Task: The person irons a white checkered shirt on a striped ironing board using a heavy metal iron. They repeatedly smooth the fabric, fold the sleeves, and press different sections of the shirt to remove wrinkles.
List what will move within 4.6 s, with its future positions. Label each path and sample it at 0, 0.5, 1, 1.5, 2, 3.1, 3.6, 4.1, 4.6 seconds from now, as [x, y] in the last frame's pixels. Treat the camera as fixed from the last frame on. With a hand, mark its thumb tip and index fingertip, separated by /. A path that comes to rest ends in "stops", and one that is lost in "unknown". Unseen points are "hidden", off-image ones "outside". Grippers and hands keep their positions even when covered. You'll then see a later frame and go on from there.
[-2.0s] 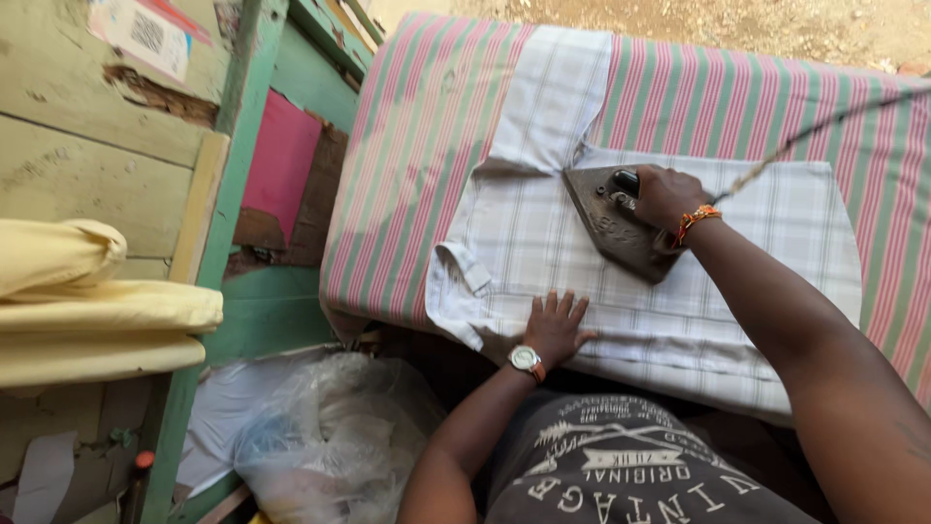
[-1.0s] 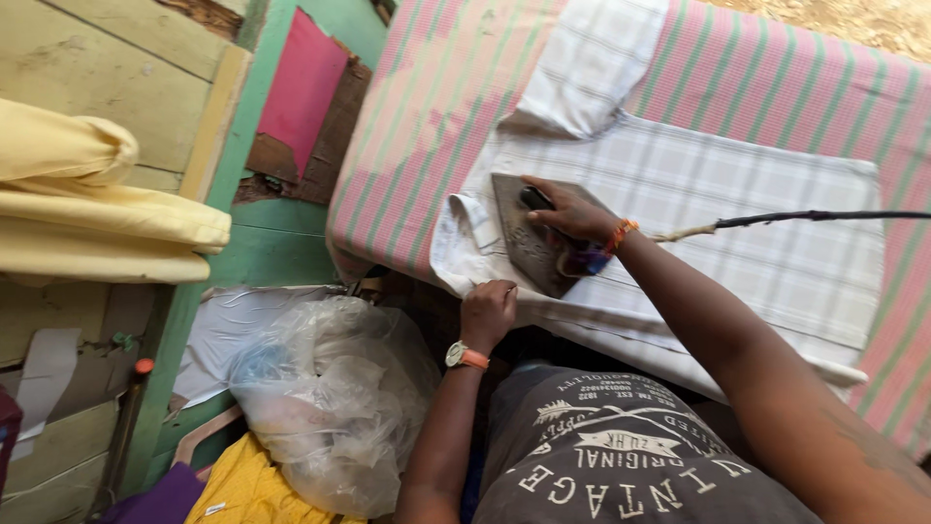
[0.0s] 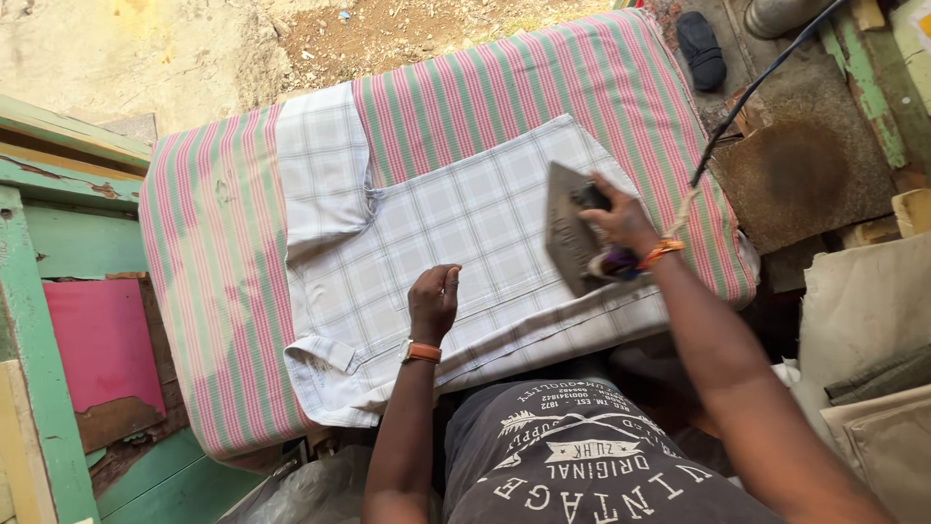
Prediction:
heavy metal iron: [585, 229] [615, 210] [600, 193] [589, 151] stops
white checkered shirt: [458, 255] [458, 255] [458, 255] [478, 266] [457, 271] [472, 257] [483, 263] [472, 257] [472, 257]
left hand: [454, 268]/[457, 270] [460, 270]/[465, 272] [467, 326]/[465, 321] [343, 405]/[321, 399] [362, 392]/[327, 355] [431, 360]/[434, 357] [464, 331]/[456, 303] [483, 305]/[469, 294] [541, 325]/[523, 291]
right hand: [582, 215]/[589, 172] [628, 192]/[646, 170] [609, 174]/[616, 150] [588, 140]/[583, 115] [558, 262]/[554, 264] [603, 248]/[601, 236] [610, 274]/[611, 278] [514, 271]/[510, 253] [655, 235]/[667, 203]

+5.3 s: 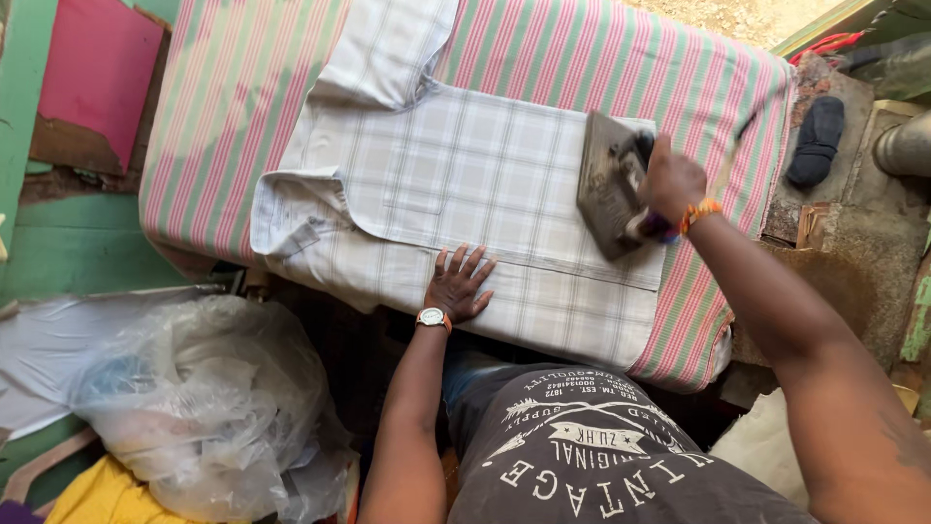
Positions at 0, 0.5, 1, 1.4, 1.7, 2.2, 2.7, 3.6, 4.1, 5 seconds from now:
heavy metal iron: [618, 186] [610, 279] [600, 281] [600, 281] [600, 281] [600, 281] [600, 281] [600, 281] [600, 281] [601, 270]
left hand: [489, 294]/[492, 260] [478, 296]/[477, 267] [288, 234]/[280, 233] [301, 220]/[297, 225] [304, 224]/[304, 226] [309, 223]/[311, 225] [304, 230]/[297, 238] [308, 229]/[311, 233] [289, 203]/[293, 226] [306, 228]/[290, 227]
right hand: [646, 178]/[662, 154] [622, 286]/[619, 266] [398, 230]/[404, 219] [320, 233]/[325, 229] [308, 234]/[315, 237] [310, 230]/[312, 230] [312, 240]/[303, 236] [308, 230]/[311, 233] [328, 222]/[328, 224] [597, 290]/[611, 265]

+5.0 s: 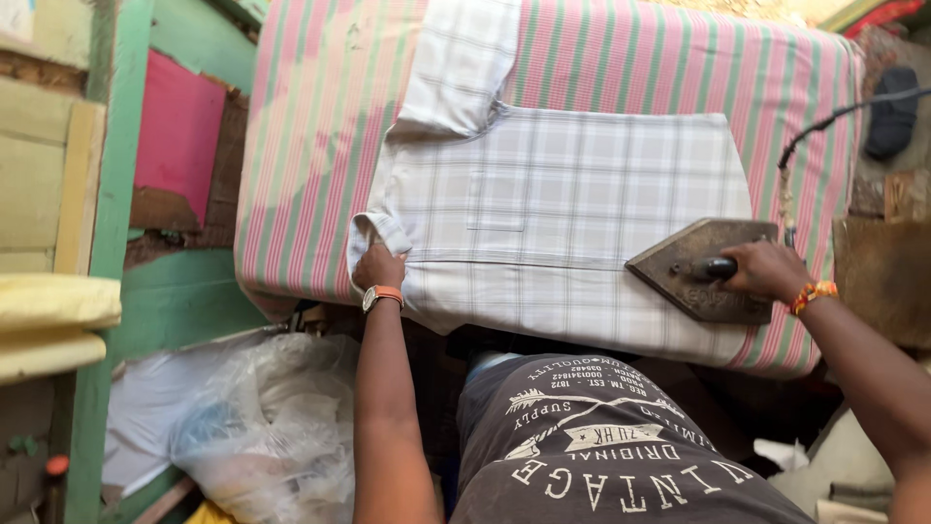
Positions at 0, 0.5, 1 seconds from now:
heavy metal iron: [706, 271] [595, 263] [465, 260]
white checkered shirt: [560, 218] [552, 198] [560, 203]
left hand: [405, 255]/[388, 256] [404, 249]/[388, 253] [381, 274]/[383, 271]
right hand: [713, 290]/[721, 265] [587, 277]/[587, 251] [453, 263]/[454, 244]

